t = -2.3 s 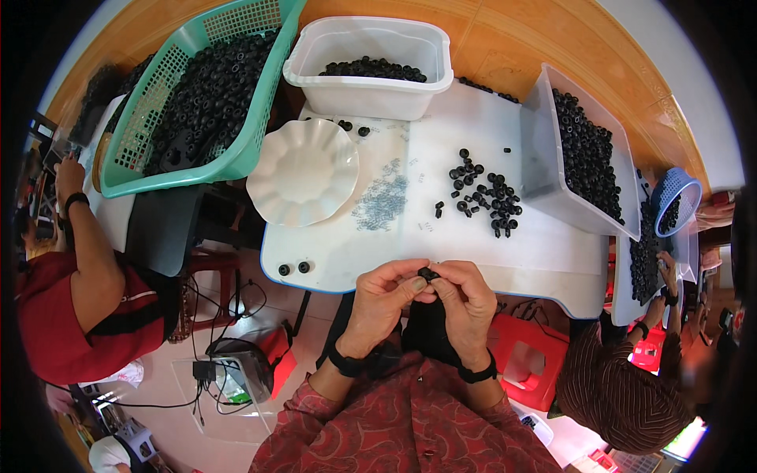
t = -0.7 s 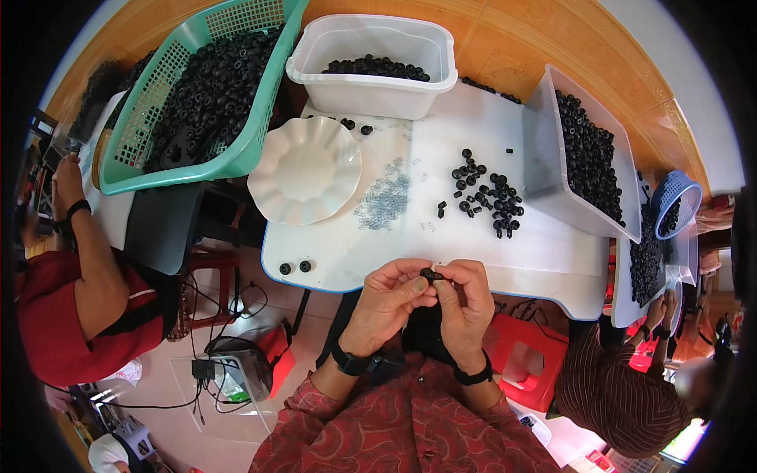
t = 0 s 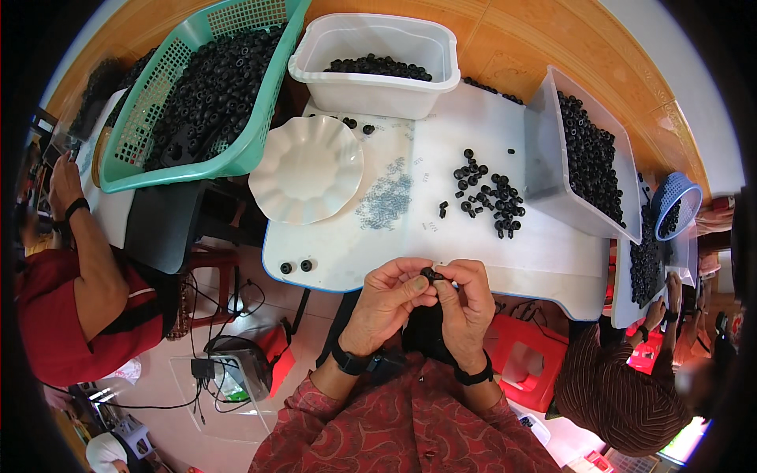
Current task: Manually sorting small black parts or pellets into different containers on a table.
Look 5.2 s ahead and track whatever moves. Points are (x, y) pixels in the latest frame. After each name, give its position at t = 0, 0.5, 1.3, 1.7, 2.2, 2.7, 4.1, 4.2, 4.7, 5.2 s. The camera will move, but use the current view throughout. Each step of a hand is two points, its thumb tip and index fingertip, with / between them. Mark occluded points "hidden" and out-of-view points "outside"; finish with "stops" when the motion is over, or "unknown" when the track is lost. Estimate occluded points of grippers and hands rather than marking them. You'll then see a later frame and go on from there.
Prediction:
round black plastic cap: (427, 273) (428, 275) hidden hidden (420, 276) (417, 279) (409, 277) (411, 280) (409, 282) (422, 294)
left hand: (419, 278)/(426, 262) (417, 277)/(426, 260) (422, 280)/(425, 269) (425, 281)/(427, 268) (417, 278)/(426, 263) (409, 281)/(422, 269) (397, 276)/(417, 263) (394, 278)/(417, 263) (391, 283)/(413, 265) (421, 299)/(428, 285)
right hand: (440, 280)/(442, 270) (441, 278)/(443, 269) (431, 286)/(432, 274) (430, 290)/(432, 278) (437, 284)/(443, 269) (389, 291)/(413, 255) (409, 289)/(423, 250) (419, 290)/(428, 256) (427, 299)/(430, 279) (430, 309)/(433, 292)

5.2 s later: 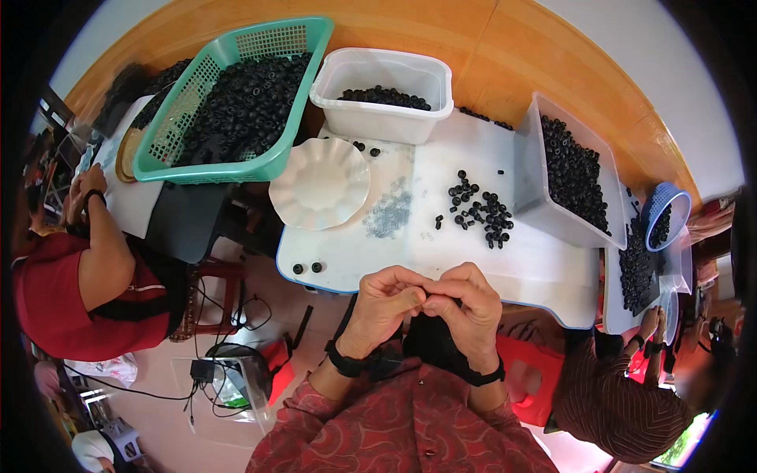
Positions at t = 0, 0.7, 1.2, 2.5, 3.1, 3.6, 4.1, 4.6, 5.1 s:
round black plastic cap: (419, 286) (437, 299) (431, 303) (417, 302) (413, 302) (411, 301) (409, 303) (409, 308) (413, 311)
small black plastic insert: hidden (448, 301) (440, 305) hidden hidden (421, 304) (417, 306) (417, 312) (418, 315)
left hand: (418, 291)/(424, 280) (440, 310)/(441, 282) (431, 314)/(430, 292) (419, 312)/(417, 292) (416, 312)/(415, 292) (412, 313)/(413, 288) (411, 311)/(410, 288) (406, 316)/(411, 294) (405, 313)/(416, 296)
right hand: (426, 301)/(428, 285) (449, 305)/(453, 295) (446, 310)/(445, 296) (431, 305)/(433, 299) (428, 307)/(427, 300) (432, 308)/(421, 297) (425, 314)/(420, 299) (420, 321)/(422, 307) (416, 327)/(426, 300)

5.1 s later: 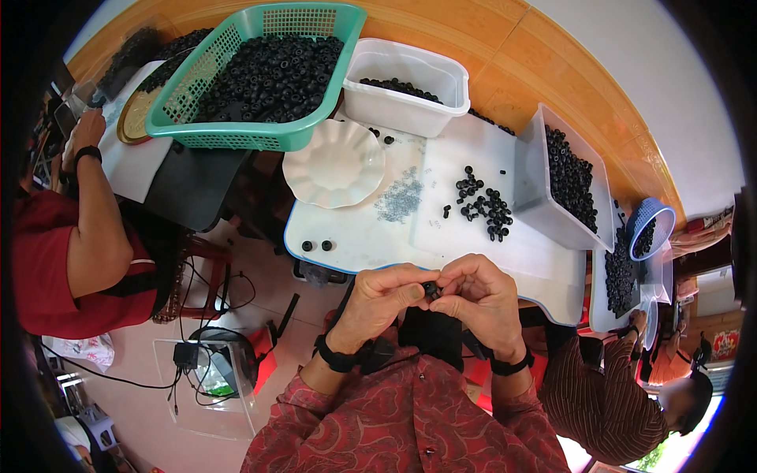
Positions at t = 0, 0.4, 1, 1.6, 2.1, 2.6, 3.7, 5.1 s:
left hand: (422, 291)/(434, 275) (419, 282)/(430, 270) (415, 278)/(416, 255) (430, 312)/(430, 253) (433, 315)/(432, 260) (434, 314)/(431, 261) (421, 281)/(422, 257) (435, 316)/(435, 264)
right hand: (434, 304)/(445, 278) (434, 300)/(443, 274) (428, 297)/(426, 263) (427, 293)/(431, 267) (424, 296)/(433, 270) (426, 295)/(437, 277) (422, 293)/(431, 264) (424, 297)/(443, 284)

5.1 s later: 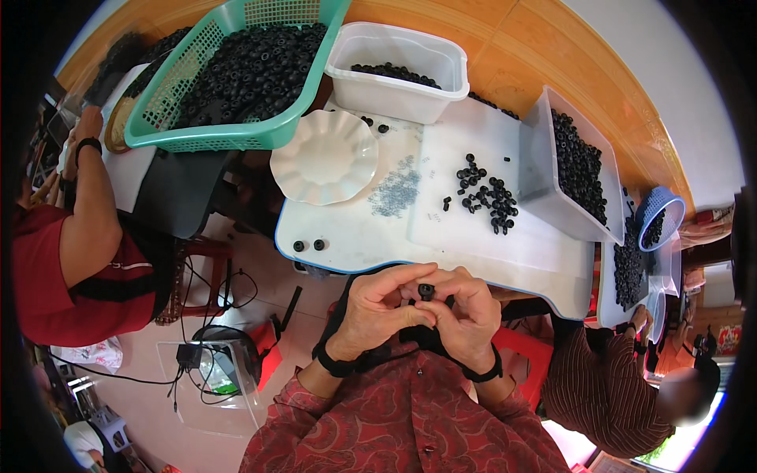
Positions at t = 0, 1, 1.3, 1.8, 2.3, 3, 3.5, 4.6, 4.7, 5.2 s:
round black plastic cap: (426, 291) (428, 293) (423, 285) (418, 275) stops
left hand: (433, 321)/(432, 265) (417, 296)/(425, 259) (417, 285)/(423, 252) (407, 274)/(419, 260) (400, 268)/(415, 258) (401, 266)/(419, 255) (407, 265)/(422, 255) (409, 271)/(416, 260) stops
right hand: (421, 300)/(440, 288) (427, 304)/(449, 263) (423, 297)/(442, 257) (428, 286)/(434, 276) (431, 281)/(433, 270) (434, 278)/(435, 267) (433, 275)/(435, 264) (429, 276)/(433, 270) stops

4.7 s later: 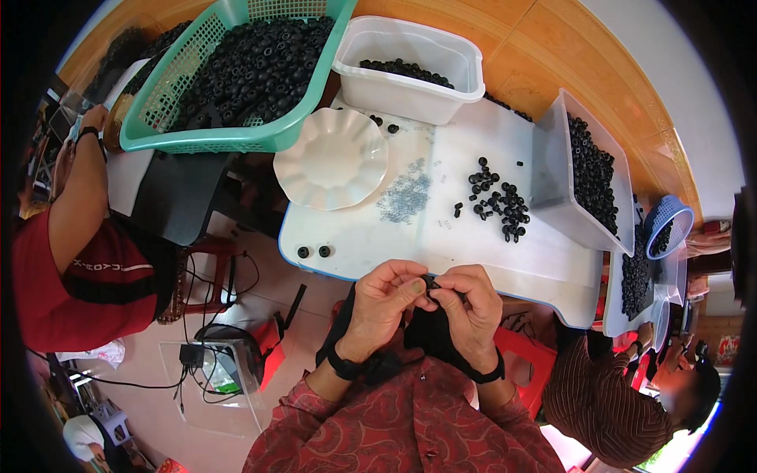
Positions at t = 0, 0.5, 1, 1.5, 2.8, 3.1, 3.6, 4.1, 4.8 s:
round black plastic cap: (428, 281) (427, 283) (429, 285) (426, 292) (427, 288) (424, 281) (420, 272) (414, 261) (409, 258)
small black plastic insert: (435, 285) (433, 287) hidden hidden hidden hidden hidden (430, 263) (446, 239)
left hand: (417, 281)/(424, 270) (415, 283)/(424, 269) (416, 284)/(425, 272) (418, 286)/(419, 254) (434, 315)/(434, 269) (429, 301)/(430, 254) (413, 274)/(416, 250) (405, 260)/(413, 251) (398, 257)/(412, 246)
right hand: (438, 288)/(443, 282) (436, 292)/(443, 283) (431, 297)/(442, 285) (425, 303)/(429, 264) (426, 297)/(441, 279) (424, 291)/(435, 268) (422, 282)/(433, 258) (433, 270)/(436, 258) (447, 250)/(450, 238)

